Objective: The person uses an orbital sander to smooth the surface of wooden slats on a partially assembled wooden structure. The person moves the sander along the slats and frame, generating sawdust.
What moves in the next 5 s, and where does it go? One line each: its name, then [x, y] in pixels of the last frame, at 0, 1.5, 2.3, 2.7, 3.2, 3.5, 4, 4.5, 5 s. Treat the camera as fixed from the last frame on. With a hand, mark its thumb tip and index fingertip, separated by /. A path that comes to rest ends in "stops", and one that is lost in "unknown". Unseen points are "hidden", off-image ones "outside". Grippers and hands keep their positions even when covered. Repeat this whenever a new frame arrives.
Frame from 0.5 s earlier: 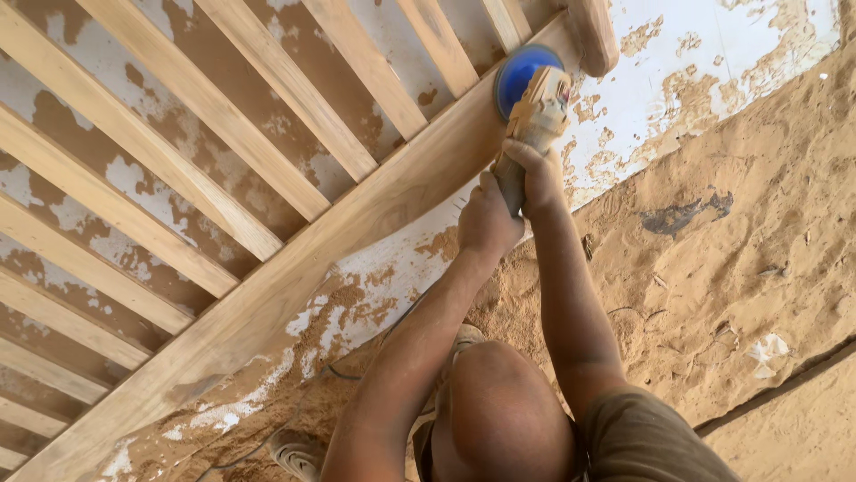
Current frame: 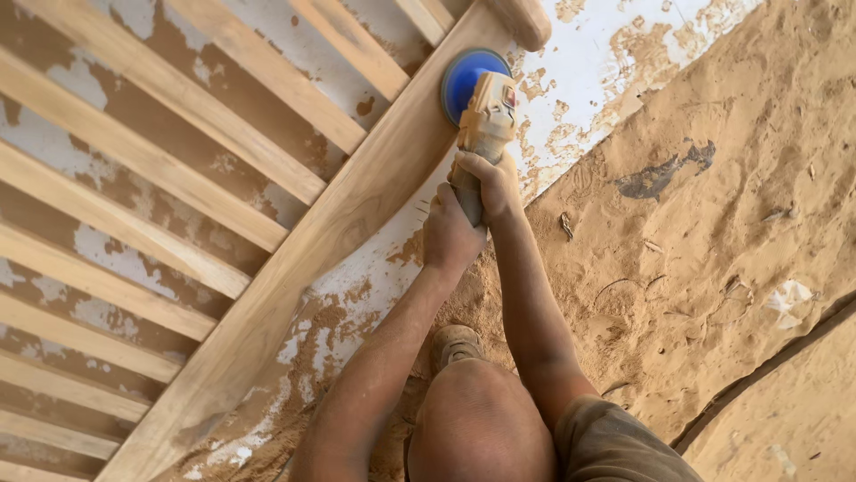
beige power sander with blue disc: [483, 120] [490, 108] [459, 151] [439, 181] [407, 231] [384, 263] [375, 277] [378, 258] [332, 307]
left hand: [481, 216]/[451, 195] [488, 209]/[451, 178] [462, 248]/[427, 215] [449, 271]/[414, 245] [422, 315]/[385, 286] [410, 336]/[373, 313] [421, 336]/[395, 325] [408, 325]/[379, 311] [387, 358]/[348, 348]
right hand: [463, 157]/[461, 149] [467, 137]/[469, 126] [437, 191]/[439, 178] [418, 221]/[420, 208] [387, 275]/[391, 256] [370, 309]/[372, 290] [377, 329]/[373, 306] [370, 309]/[371, 286] [333, 358]/[336, 329]

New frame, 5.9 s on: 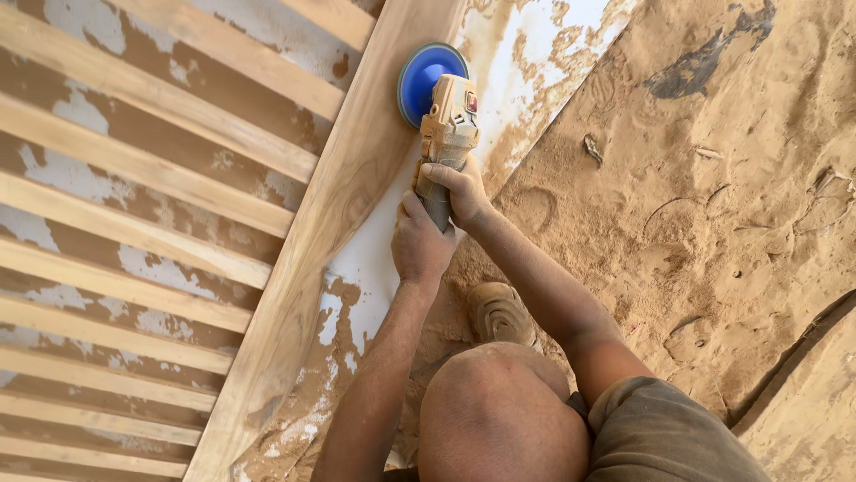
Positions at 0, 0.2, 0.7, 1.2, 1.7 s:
beige power sander with blue disc: [445, 123] [463, 92] [458, 48] [436, 135] [436, 148]
left hand: [457, 223]/[413, 193] [468, 197]/[425, 166] [481, 163]/[440, 141] [484, 222]/[443, 212] [521, 219]/[478, 213]
right hand: [430, 168]/[427, 152] [445, 138]/[441, 127] [440, 95]/[439, 85] [425, 189]/[430, 173] [442, 199]/[458, 170]

